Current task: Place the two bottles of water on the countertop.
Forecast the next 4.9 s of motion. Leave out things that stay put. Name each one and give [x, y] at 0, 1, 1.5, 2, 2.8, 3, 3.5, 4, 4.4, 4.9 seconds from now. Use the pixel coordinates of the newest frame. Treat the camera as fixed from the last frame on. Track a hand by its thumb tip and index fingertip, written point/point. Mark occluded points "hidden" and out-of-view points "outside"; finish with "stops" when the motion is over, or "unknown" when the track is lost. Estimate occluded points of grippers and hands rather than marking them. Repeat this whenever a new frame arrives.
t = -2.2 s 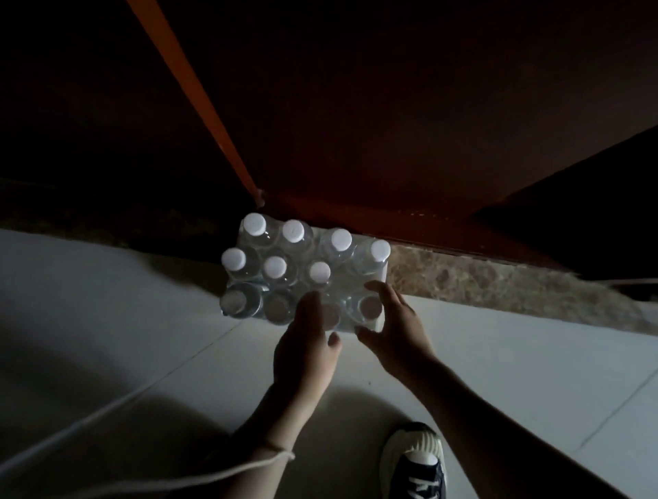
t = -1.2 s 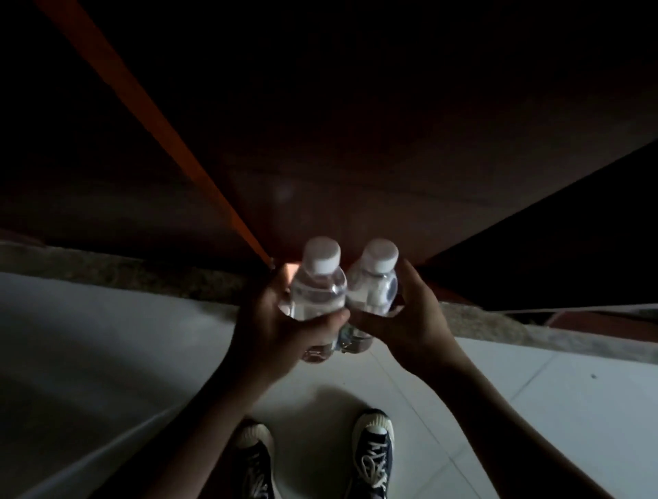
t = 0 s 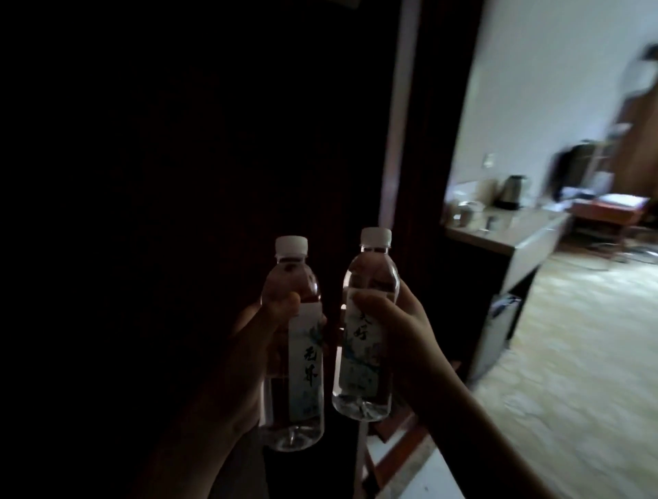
clear water bottle with white cap: [292, 345] outside [650, 200] outside [611, 173] [585, 172] [535, 191] [522, 201] [514, 204] [489, 198]
clear water bottle with white cap: [367, 325] outside outside outside [648, 179] [614, 177] [544, 190] [536, 197] [522, 197] [496, 194]
left hand: [296, 304]/[314, 313] outside outside outside [617, 172]/[613, 168] [590, 174]/[587, 169] [535, 199]/[527, 192] [522, 207]/[509, 204] [518, 216]/[507, 212] [490, 211]/[484, 205]
right hand: [351, 303]/[351, 282] outside outside outside [645, 175]/[645, 170] [610, 175]/[609, 169] [536, 197]/[535, 191] [531, 207]/[521, 203] [518, 212]/[514, 205] [494, 207]/[490, 205]

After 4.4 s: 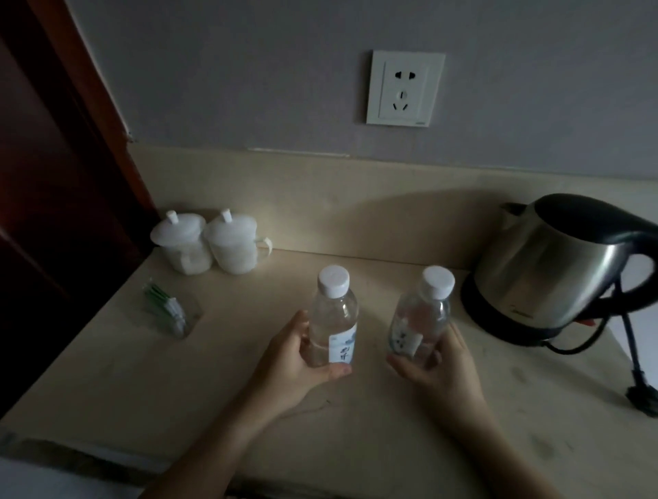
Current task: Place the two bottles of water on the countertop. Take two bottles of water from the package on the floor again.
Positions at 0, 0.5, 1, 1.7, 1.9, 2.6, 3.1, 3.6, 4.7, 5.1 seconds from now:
clear water bottle with white cap: [332, 324] [347, 243] [349, 230] [345, 236] stops
clear water bottle with white cap: [419, 324] [397, 247] [386, 234] [381, 231] [381, 231] hidden hidden hidden hidden hidden
left hand: [350, 371]/[330, 328] [352, 285]/[345, 258] [353, 274]/[343, 238] [352, 273]/[327, 240] [331, 296]/[311, 268] unknown
right hand: [387, 360]/[411, 328] [382, 286]/[394, 271] [373, 277]/[388, 264] [364, 275]/[383, 257] [355, 285]/[384, 266] unknown

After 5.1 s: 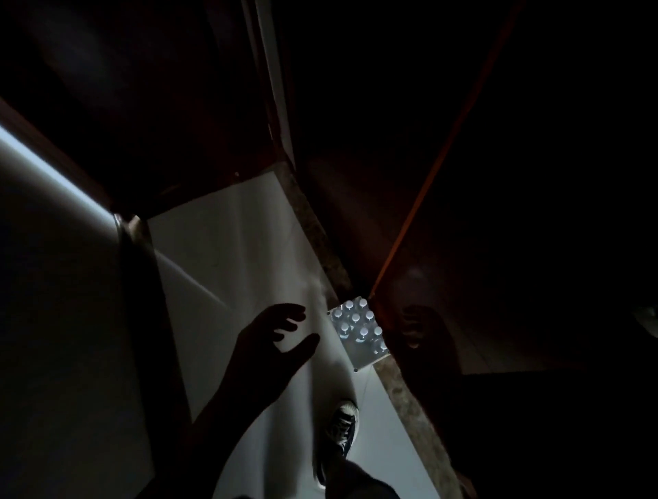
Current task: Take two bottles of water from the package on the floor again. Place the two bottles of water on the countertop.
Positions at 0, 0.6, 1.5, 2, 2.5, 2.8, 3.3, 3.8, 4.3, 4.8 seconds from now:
clear water bottle with white cap: [344, 330] [344, 330] [346, 336] [341, 293] [335, 129] outside outside hidden hidden hidden
clear water bottle with white cap: [362, 335] [362, 335] [360, 341] [367, 292] [400, 125] outside hidden hidden hidden hidden
left hand: [315, 340]/[308, 317] [338, 322]/[336, 312] [349, 341]/[344, 325] [350, 295]/[346, 277] [370, 86]/[361, 79] outside unknown
right hand: [384, 333]/[393, 313] [356, 337]/[368, 325] [350, 344]/[360, 332] [353, 296]/[361, 289] [380, 82]/[388, 74] outside unknown

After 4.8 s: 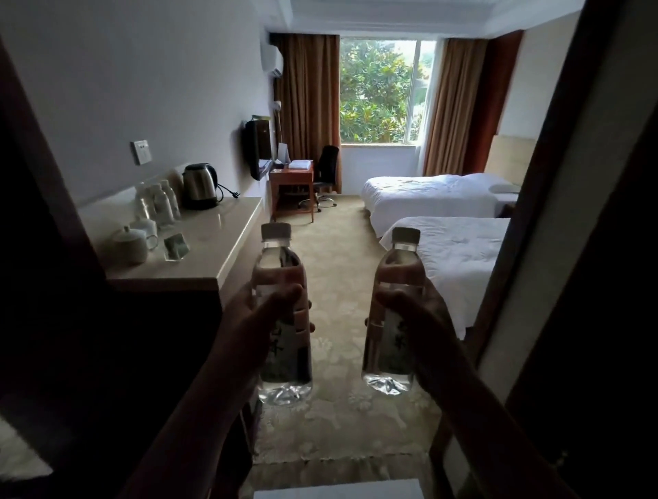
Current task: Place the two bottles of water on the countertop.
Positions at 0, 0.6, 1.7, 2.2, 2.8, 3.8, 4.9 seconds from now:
clear water bottle with white cap: [281, 315] [334, 202] [246, 180] [209, 198] [208, 217] [150, 214] [170, 195]
clear water bottle with white cap: [394, 312] [378, 207] [266, 177] [226, 186] [224, 197] [173, 197] [187, 184]
left hand: [300, 295]/[300, 290] [344, 192]/[338, 197] [255, 179]/[243, 174] [217, 195]/[203, 196] [223, 220]/[202, 222] [168, 221]/[159, 225] [189, 209]/[180, 208]
right hand: [373, 295]/[380, 279] [368, 197]/[370, 195] [261, 174]/[259, 170] [225, 191]/[220, 185] [228, 207]/[218, 200] [180, 208]/[175, 200] [194, 200]/[193, 196]

